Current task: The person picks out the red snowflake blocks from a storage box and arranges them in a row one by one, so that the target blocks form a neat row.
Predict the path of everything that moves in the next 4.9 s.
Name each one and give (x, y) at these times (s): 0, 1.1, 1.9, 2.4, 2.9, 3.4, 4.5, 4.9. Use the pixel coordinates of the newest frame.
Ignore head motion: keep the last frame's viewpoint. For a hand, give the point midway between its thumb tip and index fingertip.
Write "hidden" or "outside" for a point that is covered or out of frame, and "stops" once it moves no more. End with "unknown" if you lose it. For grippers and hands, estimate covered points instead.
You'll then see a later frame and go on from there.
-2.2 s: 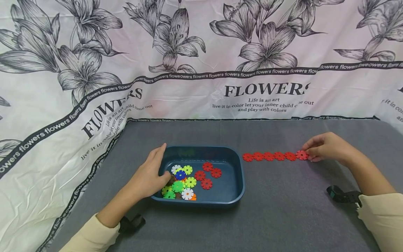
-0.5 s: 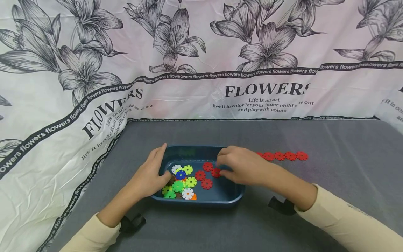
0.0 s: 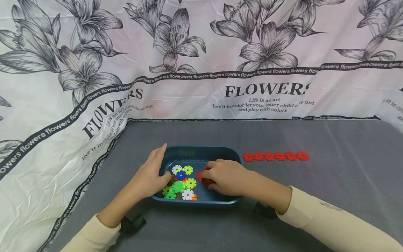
red snowflake block: (207, 183) (213, 176) (212, 171) (209, 168) (212, 164) (215, 163) (220, 160) (223, 158)
right hand: (209, 183) (215, 177) (214, 174) (209, 167) (215, 161) (219, 160) (226, 155) (228, 153)

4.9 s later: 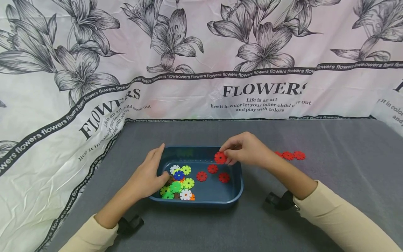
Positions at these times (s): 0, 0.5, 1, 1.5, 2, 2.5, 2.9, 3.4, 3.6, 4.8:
red snowflake block: (220, 157) (227, 155) (234, 153) (242, 151) (253, 152) (263, 151) (274, 148) (288, 146) (295, 147) (312, 154)
right hand: (226, 153) (232, 150) (240, 148) (248, 147) (258, 148) (268, 148) (278, 144) (292, 142) (298, 144) (315, 151)

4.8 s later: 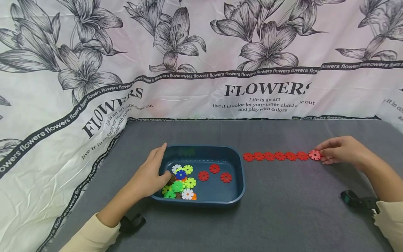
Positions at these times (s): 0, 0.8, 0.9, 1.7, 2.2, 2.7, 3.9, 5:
red snowflake block: (226, 178) (226, 178) (226, 178) (226, 178) (226, 178) (226, 178) (222, 184) (216, 180)
right hand: (318, 152) (317, 153) (314, 155) (312, 156) (295, 152) (237, 168) (225, 186) (218, 175)

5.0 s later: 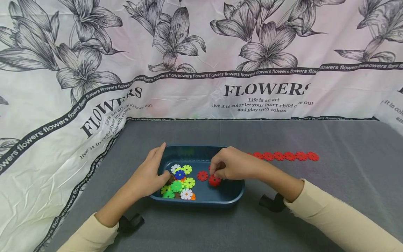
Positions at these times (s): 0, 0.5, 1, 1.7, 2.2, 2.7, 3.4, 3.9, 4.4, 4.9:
red snowflake block: (215, 180) (215, 177) (218, 172) (226, 167) (233, 164) (246, 162) (273, 156) (291, 153) (309, 152) (322, 154)
right hand: (217, 175) (218, 173) (222, 169) (230, 164) (238, 160) (250, 158) (278, 151) (296, 147) (312, 147) (325, 150)

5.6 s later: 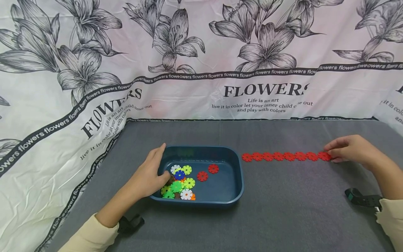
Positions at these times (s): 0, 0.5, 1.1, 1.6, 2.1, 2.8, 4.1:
red snowflake block: (202, 176) (202, 176) (202, 176) (202, 176) (202, 176) (210, 183) (209, 189)
right hand: (327, 152) (322, 156) (318, 153) (271, 151) (210, 173) (216, 180) (213, 189)

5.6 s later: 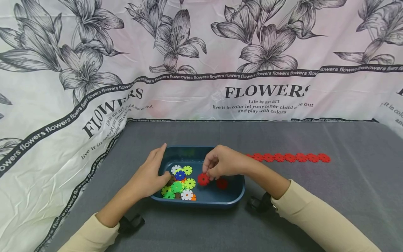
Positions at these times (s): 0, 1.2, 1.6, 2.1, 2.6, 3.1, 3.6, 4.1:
red snowflake block: (203, 179) (214, 165) (221, 161) (230, 157) (243, 153) (257, 151) (278, 149) (297, 149)
right hand: (209, 174) (220, 160) (228, 155) (237, 152) (250, 148) (264, 146) (284, 145) (303, 145)

